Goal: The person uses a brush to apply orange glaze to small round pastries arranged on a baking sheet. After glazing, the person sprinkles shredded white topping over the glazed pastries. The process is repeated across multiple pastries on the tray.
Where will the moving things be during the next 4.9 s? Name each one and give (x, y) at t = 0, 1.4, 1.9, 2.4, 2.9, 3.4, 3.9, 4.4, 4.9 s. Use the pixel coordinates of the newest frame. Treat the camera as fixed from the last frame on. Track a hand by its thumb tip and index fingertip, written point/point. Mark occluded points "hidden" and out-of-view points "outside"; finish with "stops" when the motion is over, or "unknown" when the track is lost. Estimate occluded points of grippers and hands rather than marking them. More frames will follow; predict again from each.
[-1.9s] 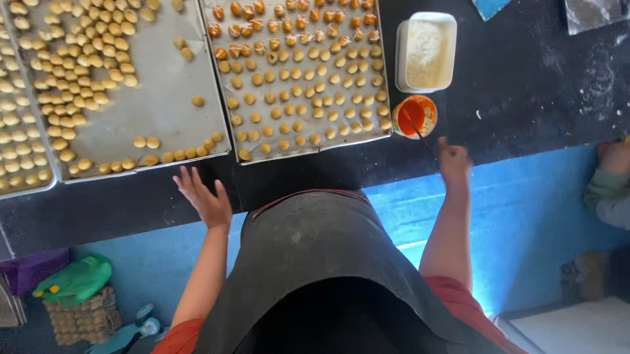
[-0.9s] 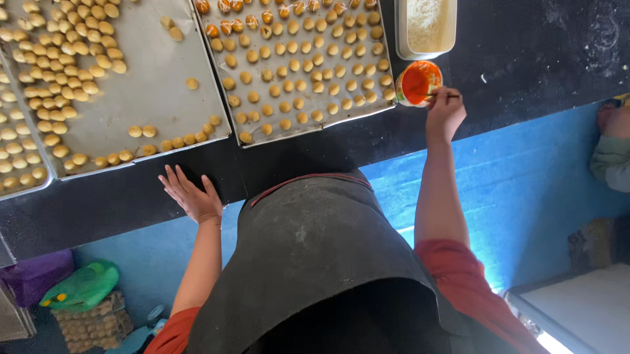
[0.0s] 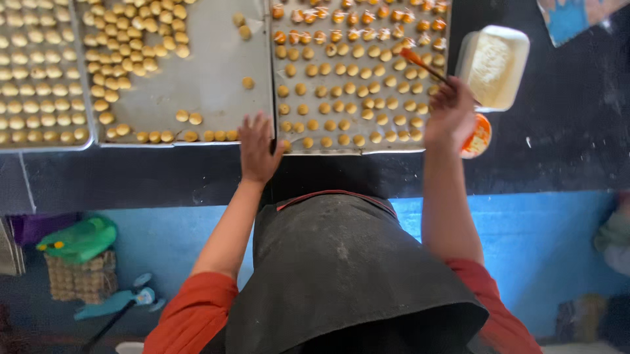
small wooden-handled pastry brush: (440, 77) (306, 51) (299, 55) (296, 64) (296, 52) (298, 57) (289, 69) (296, 67) (300, 59)
left hand: (285, 140)/(270, 117) (286, 129)/(274, 104) stops
right hand: (458, 82)/(450, 81) (313, 41)/(309, 49) (306, 52)/(302, 56) (298, 66)/(293, 65) (300, 54)/(296, 54) (303, 62)/(299, 60) (288, 75)/(281, 70) (301, 75)/(293, 71) (306, 61)/(300, 61)

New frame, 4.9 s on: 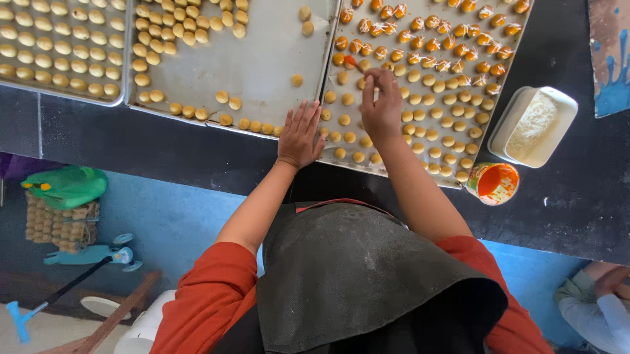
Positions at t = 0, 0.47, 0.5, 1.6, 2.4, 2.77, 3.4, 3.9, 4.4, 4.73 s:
small wooden-handled pastry brush: (362, 72) (367, 60) (369, 61) (520, 205) (416, 85) (374, 71) (375, 70) (384, 73) (376, 71) (362, 82)
right hand: (371, 77)/(366, 75) (376, 59)/(370, 62) (379, 60)/(372, 62) (544, 224)/(529, 217) (438, 91)/(432, 90) (392, 74)/(384, 74) (391, 69)/(382, 71) (401, 74)/(393, 76) (387, 75)/(382, 73) (369, 90)/(366, 87)

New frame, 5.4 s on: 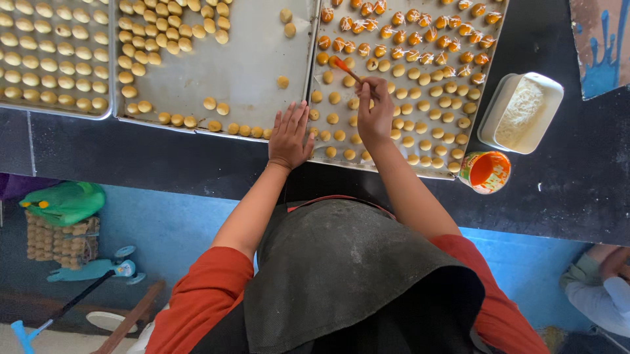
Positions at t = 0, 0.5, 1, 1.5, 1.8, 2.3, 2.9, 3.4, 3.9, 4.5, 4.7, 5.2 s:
small wooden-handled pastry brush: (355, 78) (354, 84) (536, 177) (512, 189) (493, 187) (402, 79) (388, 76) (383, 71) (385, 82) (372, 71) (361, 76) (370, 83)
right hand: (368, 84)/(363, 83) (365, 88)/(360, 86) (561, 176)/(541, 177) (541, 202)/(526, 198) (504, 198)/(498, 197) (426, 83)/(418, 83) (407, 79)/(399, 78) (402, 73)/(395, 74) (405, 84)/(398, 83) (381, 75)/(377, 75) (369, 80)/(365, 77) (378, 89)/(373, 85)

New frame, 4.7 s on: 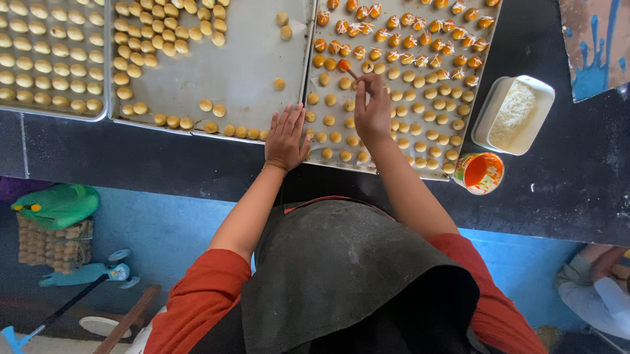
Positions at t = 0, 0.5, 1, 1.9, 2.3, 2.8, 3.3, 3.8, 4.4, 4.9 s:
small wooden-handled pastry brush: (356, 79) (365, 86) (374, 85) (391, 82) (391, 93) (392, 88) (514, 190) (493, 184) (416, 79) (396, 82)
right hand: (364, 82)/(360, 80) (373, 91)/(368, 88) (389, 89)/(382, 88) (407, 87)/(400, 87) (404, 99)/(400, 97) (411, 96)/(404, 95) (525, 198)/(521, 200) (519, 203)/(506, 200) (441, 81)/(431, 84) (412, 85)/(405, 83)

